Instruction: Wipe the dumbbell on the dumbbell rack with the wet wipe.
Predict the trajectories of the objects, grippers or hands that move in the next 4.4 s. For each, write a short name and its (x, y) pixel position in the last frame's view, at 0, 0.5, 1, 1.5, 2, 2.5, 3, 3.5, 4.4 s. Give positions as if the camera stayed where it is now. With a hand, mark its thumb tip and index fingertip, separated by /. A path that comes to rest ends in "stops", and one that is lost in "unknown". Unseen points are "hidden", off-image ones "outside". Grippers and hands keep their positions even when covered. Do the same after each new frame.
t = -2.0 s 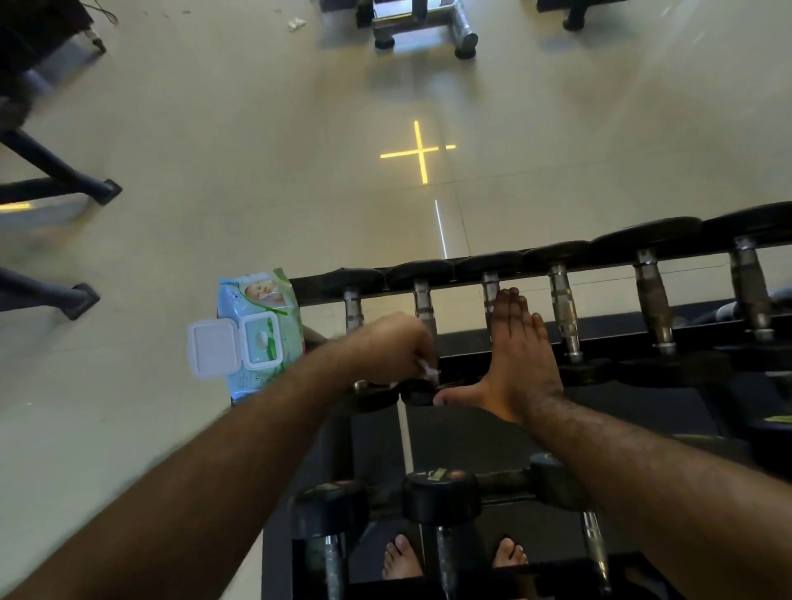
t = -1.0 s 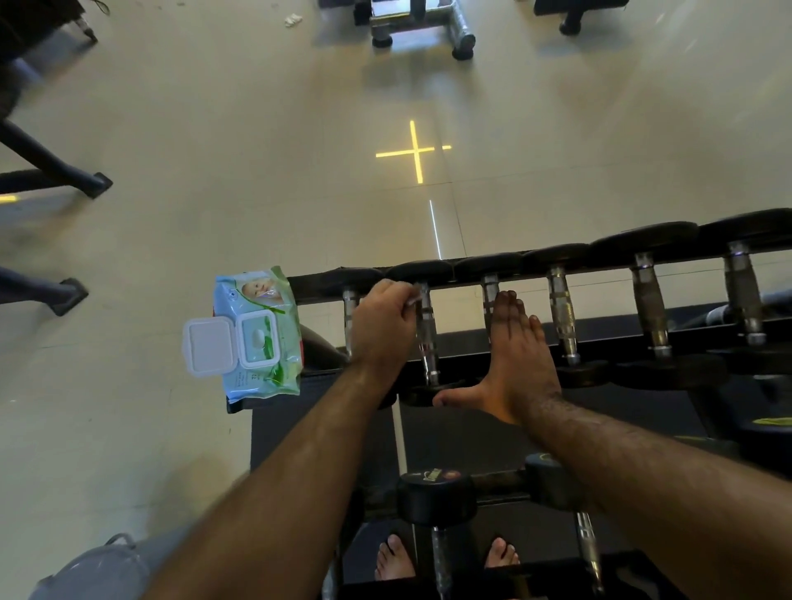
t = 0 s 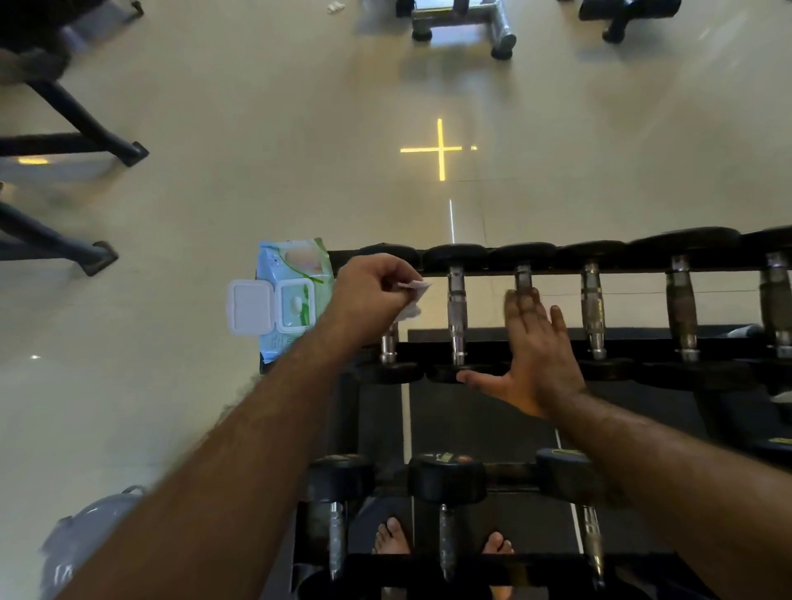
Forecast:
white wet wipe: (412, 297) (377, 303) (410, 298) (478, 310) (456, 355) (465, 328) (492, 320) (521, 311) hidden
left hand: (418, 293)/(419, 285) (379, 299)/(379, 288) (412, 292)/(412, 284) (475, 306)/(483, 302) (457, 351)/(463, 344) (461, 327)/(468, 322) (475, 353)/(481, 343) (518, 307)/(521, 297) (529, 310)/(542, 293)
right hand: (458, 375)/(508, 288) (435, 382)/(440, 363) (453, 389)/(469, 348) (457, 376)/(535, 281) (458, 378)/(535, 282) (457, 377)/(535, 283) (484, 381)/(544, 293) (561, 371)/(612, 284) (589, 380)/(604, 289)

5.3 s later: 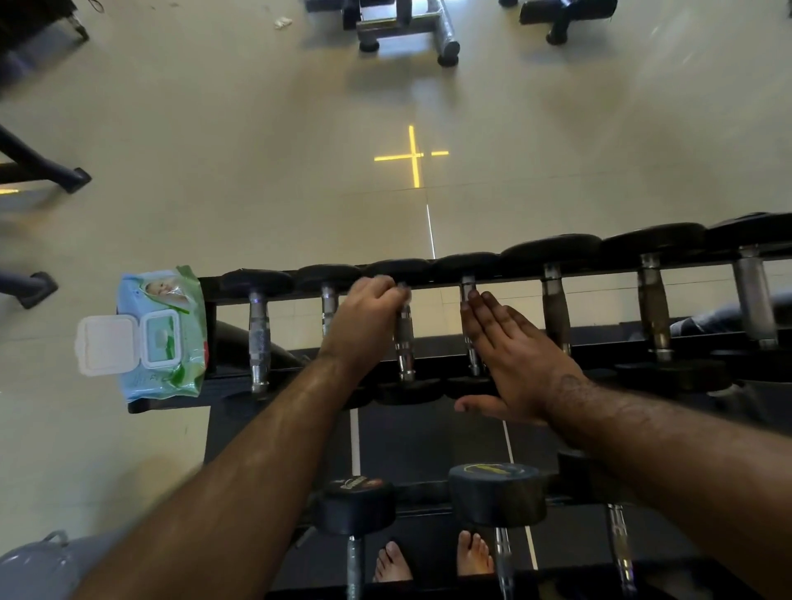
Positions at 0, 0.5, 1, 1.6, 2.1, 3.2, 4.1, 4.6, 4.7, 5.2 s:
white wet wipe: (406, 294) (407, 334) (408, 374) (400, 346) (406, 372) (316, 346) (395, 285) (416, 334) (409, 294) (425, 309)
left hand: (396, 307)/(403, 289) (431, 340)/(437, 332) (398, 373)/(410, 373) (393, 335)/(404, 331) (398, 363)/(413, 357) (335, 368)/(317, 332) (376, 291)/(387, 284) (403, 344)/(413, 330) (392, 316)/(398, 301) (413, 318)/(420, 300)
right hand: (452, 399)/(470, 302) (453, 399)/(470, 303) (453, 399)/(471, 301) (453, 399)/(470, 302) (454, 399)/(470, 303) (377, 407)/(381, 385) (455, 383)/(461, 301) (457, 380)/(464, 312) stops

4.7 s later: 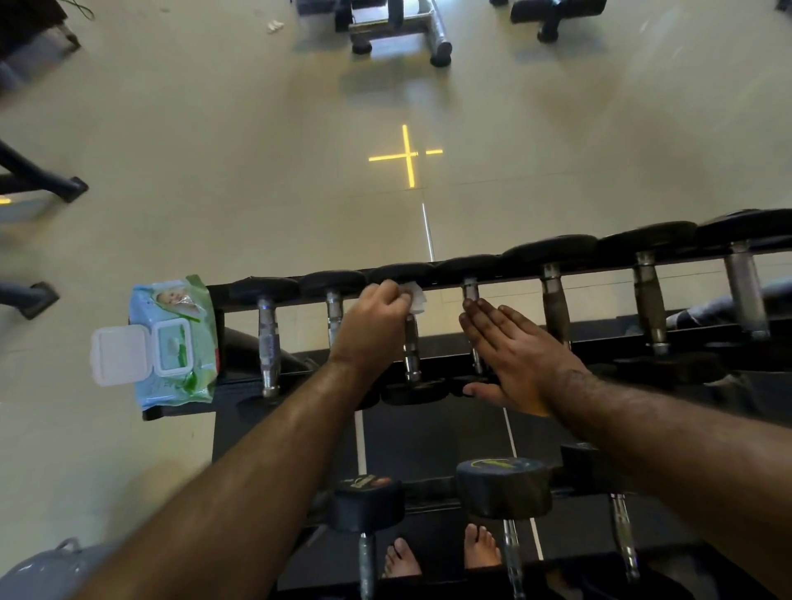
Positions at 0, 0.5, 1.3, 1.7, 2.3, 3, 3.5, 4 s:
white wet wipe: (413, 297) (429, 311) (406, 369) (440, 363) (414, 298) (397, 354) (349, 355) (336, 364)
left hand: (398, 319)/(403, 304) (418, 320)/(424, 302) (397, 362)/(403, 358) (428, 352)/(436, 348) (405, 317)/(411, 303) (390, 353)/(398, 351) (340, 361)/(346, 347) (326, 349)/(328, 350)
right hand: (463, 379)/(468, 315) (463, 378)/(468, 311) (462, 380)/(467, 312) (463, 381)/(466, 312) (463, 381)/(468, 313) (463, 381)/(468, 315) (439, 409)/(418, 357) (387, 389)/(386, 373)

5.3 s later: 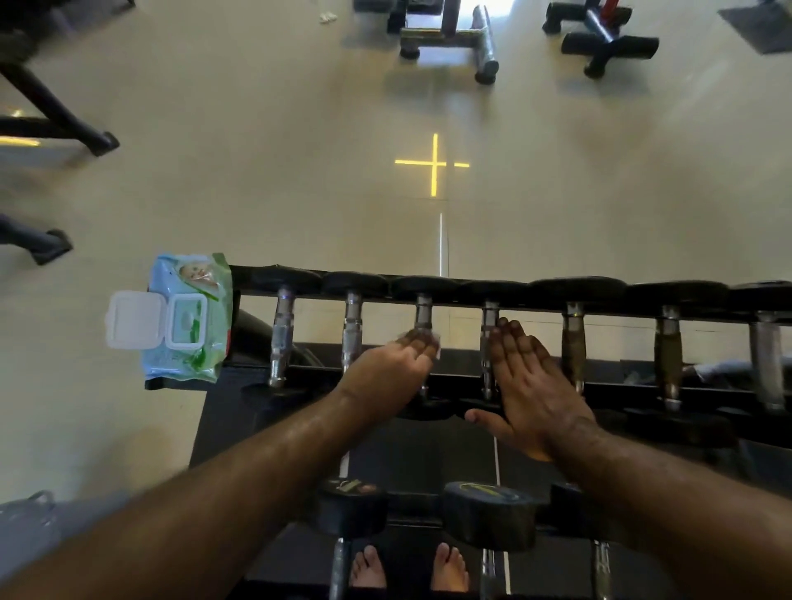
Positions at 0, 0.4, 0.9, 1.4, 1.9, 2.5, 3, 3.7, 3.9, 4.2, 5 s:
white wet wipe: (431, 343) (428, 309) (452, 397) (425, 394) (432, 389) (418, 369) (429, 377) (543, 406) (607, 411) (664, 407) outside
left hand: (416, 366)/(437, 331) (413, 337)/(425, 323) (445, 391)/(457, 389) (432, 382)/(432, 379) (423, 380)/(437, 371) (416, 360)/(426, 356) (416, 373)/(426, 367) (530, 395)/(528, 392) (592, 399)/(594, 402) (661, 396)/(644, 398) outside
right hand: (468, 405)/(501, 328) (466, 410)/(498, 332) (465, 410)/(496, 334) (464, 410)/(497, 335) (464, 409)/(498, 335) (464, 411)/(498, 336) (465, 411)/(499, 332) (563, 450)/(563, 419) (628, 438)/(632, 401) (698, 420)/(708, 383) outside

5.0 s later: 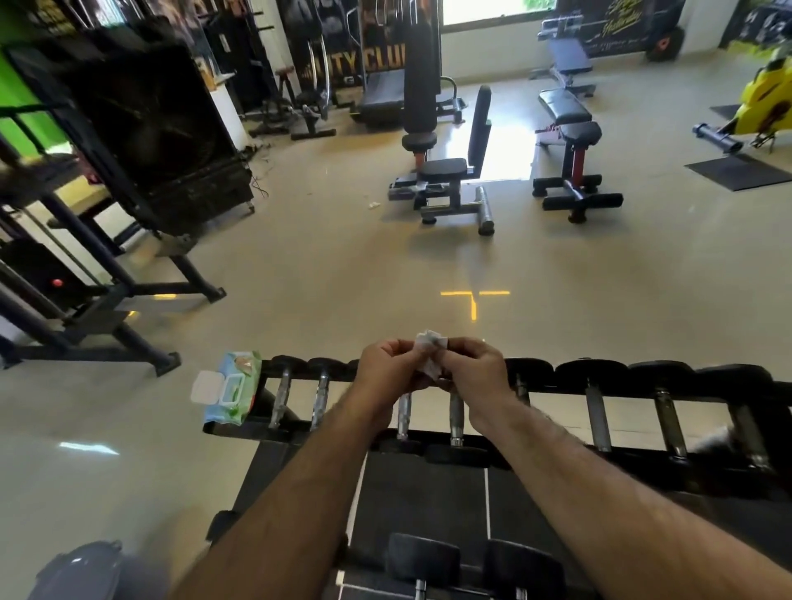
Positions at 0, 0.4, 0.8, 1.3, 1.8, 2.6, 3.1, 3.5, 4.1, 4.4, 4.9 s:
white wet wipe: (429, 351) (423, 370) (391, 398) (410, 387) (403, 382) (402, 412) (402, 431) (413, 435) (410, 430) (410, 380) (409, 380)
left hand: (428, 349)/(427, 352) (422, 364)/(421, 358) (390, 390)/(389, 390) (403, 396)/(408, 385) (400, 389)/(403, 385) (412, 426)/(418, 417) (394, 427)/(401, 426) (406, 432)/(415, 428) (400, 432)/(411, 421) (403, 390)/(407, 383) (397, 392)/(405, 387)
right hand: (430, 348)/(433, 344) (425, 362)/(431, 365) (431, 415)/(467, 378) (409, 449)/(455, 381) (403, 440)/(453, 377) stops

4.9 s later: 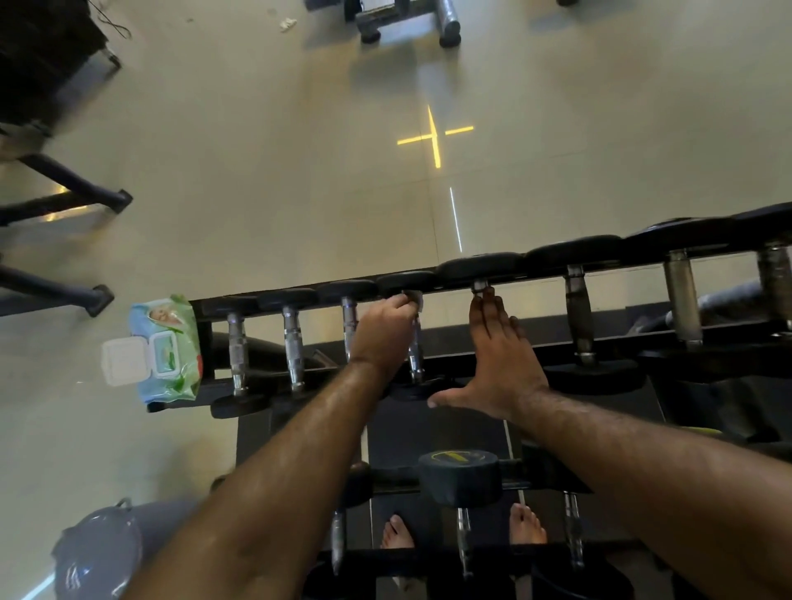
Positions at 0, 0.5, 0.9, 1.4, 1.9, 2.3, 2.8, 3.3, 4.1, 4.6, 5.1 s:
white wet wipe: (413, 301) (406, 350) (331, 362) (337, 358) (385, 318) (428, 318) (424, 321) (419, 323) (434, 351) (407, 375) (409, 339)
left hand: (401, 321)/(410, 311) (405, 351)/(412, 347) (329, 363)/(324, 347) (320, 342)/(331, 342) (385, 322)/(382, 309) (422, 335)/(427, 321) (434, 354)/(434, 345) (415, 333)/(417, 318) (424, 354)/(436, 347) (405, 371)/(409, 366) (404, 346)/(410, 337)
right hand: (424, 397)/(481, 291) (430, 397)/(476, 299) (391, 396)/(392, 376) (408, 409)/(409, 385) (430, 395)/(481, 294) (429, 405)/(480, 294) stops

